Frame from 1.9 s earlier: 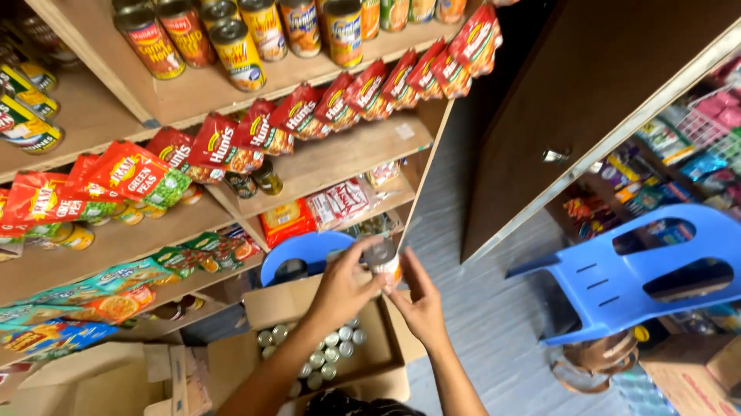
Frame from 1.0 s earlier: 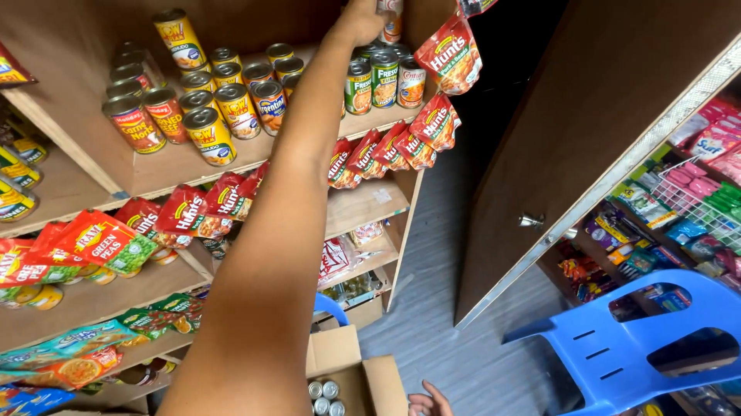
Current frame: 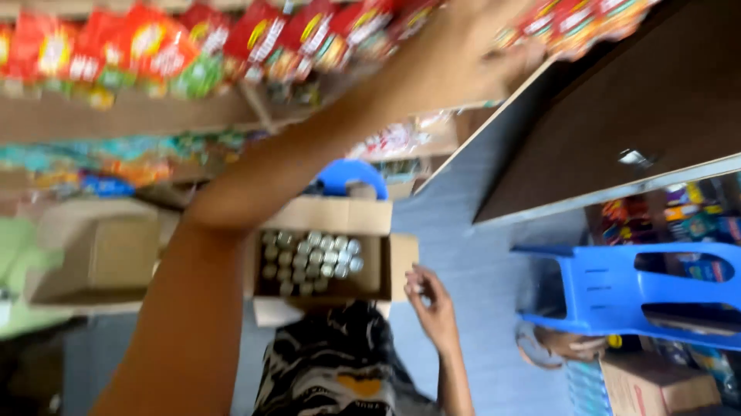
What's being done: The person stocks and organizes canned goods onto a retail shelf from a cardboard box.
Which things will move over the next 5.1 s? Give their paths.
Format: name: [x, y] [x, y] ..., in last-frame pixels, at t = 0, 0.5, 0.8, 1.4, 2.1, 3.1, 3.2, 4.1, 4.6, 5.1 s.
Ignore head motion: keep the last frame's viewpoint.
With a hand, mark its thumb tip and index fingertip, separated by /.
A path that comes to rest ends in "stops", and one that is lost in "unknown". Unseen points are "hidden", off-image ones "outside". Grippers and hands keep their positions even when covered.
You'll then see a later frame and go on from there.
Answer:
green Fresca tuna can: [354, 246] [354, 246] [354, 246] [354, 246] [339, 264] [328, 263] [330, 253] [384, 209] [385, 211] [479, 22]
right hand: [408, 289]/[415, 267] [362, 307]/[363, 291] [355, 298]/[354, 283] [362, 306]/[360, 296] [350, 281]/[345, 265] [343, 254]/[337, 240] [340, 250]/[336, 226] [399, 216]/[398, 192] [395, 219]/[407, 175] [467, 32]/outside

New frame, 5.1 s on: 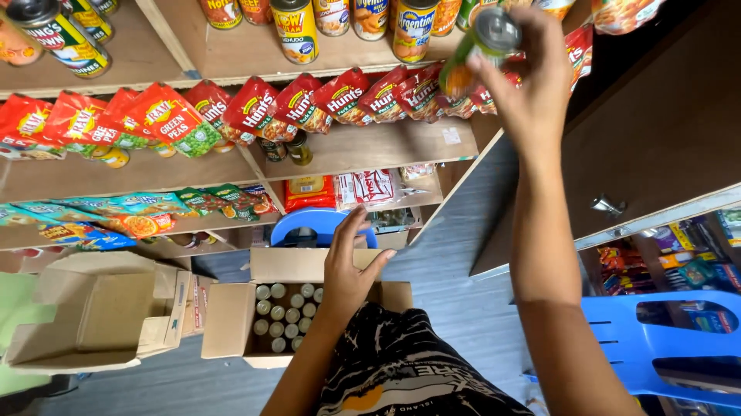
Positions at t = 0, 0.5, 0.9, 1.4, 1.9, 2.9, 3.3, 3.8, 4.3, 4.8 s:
green Fresca tuna can: [478, 53] [455, 9] [456, 17] stops
red and yellow Carne Norte can: [294, 330] [294, 330] [294, 330] [294, 330] [294, 330] [306, 331] [309, 310] [364, 266] [312, 191] [236, 41]
left hand: [394, 253]/[362, 208] [380, 255]/[360, 221] [385, 255]/[374, 227] [357, 272]/[347, 250] [298, 328]/[288, 322] [313, 330]/[295, 328] [291, 322]/[298, 322] [347, 286]/[333, 265] [329, 202]/[303, 170] [238, 51]/[223, 7]
right hand: [468, 61]/[505, 21] [441, 32]/outside [427, 42]/outside [393, 211]/[396, 190] [359, 318]/[355, 306] [345, 331]/[341, 322] [329, 320]/[326, 294] [365, 278]/[366, 252] [394, 272]/[397, 231] [392, 282]/[388, 247]

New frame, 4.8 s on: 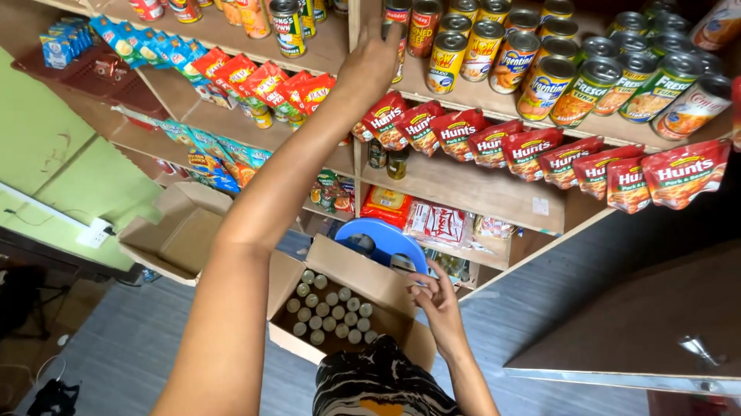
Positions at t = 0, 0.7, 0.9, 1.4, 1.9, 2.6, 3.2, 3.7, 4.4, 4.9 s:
red and yellow Carne Norte can: [394, 52] hidden hidden hidden hidden hidden hidden [354, 79] stops
yellow and green Young's Town can: [300, 329] [300, 329] [300, 329] [300, 329] [300, 329] [292, 345] [325, 319] [357, 285] [305, 254] [247, 76]
left hand: [393, 57]/[399, 24] [386, 45]/[392, 19] [382, 59]/[387, 31] [325, 246]/[314, 226] [311, 348]/[299, 338] [297, 340]/[294, 337] [303, 315]/[302, 318] [328, 284]/[333, 281] [300, 264]/[268, 246] [255, 97]/[203, 64]
right hand: [416, 290]/[427, 260] [407, 290]/[411, 261] [397, 297]/[397, 270] [373, 325]/[369, 308] [344, 340]/[341, 330] [353, 352]/[352, 342] [348, 325]/[348, 304] [355, 297]/[358, 269] [312, 286]/[318, 245] [276, 146]/[275, 122]

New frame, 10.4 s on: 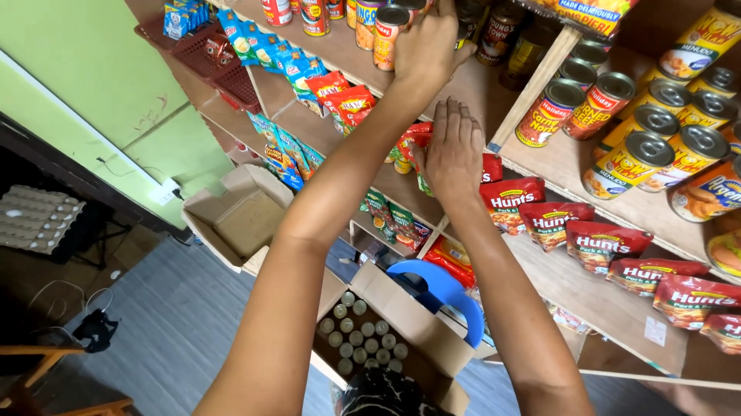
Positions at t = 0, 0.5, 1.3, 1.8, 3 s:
left hand: [470, 49]/[441, 8] [408, 198]/[383, 163] [363, 361]/[354, 346] [352, 338]/[352, 325] [361, 340]/[354, 335]
right hand: [411, 144]/[445, 101] [417, 179]/[433, 163] [385, 387]/[384, 373] [391, 391]/[391, 381] [392, 389]/[391, 379]

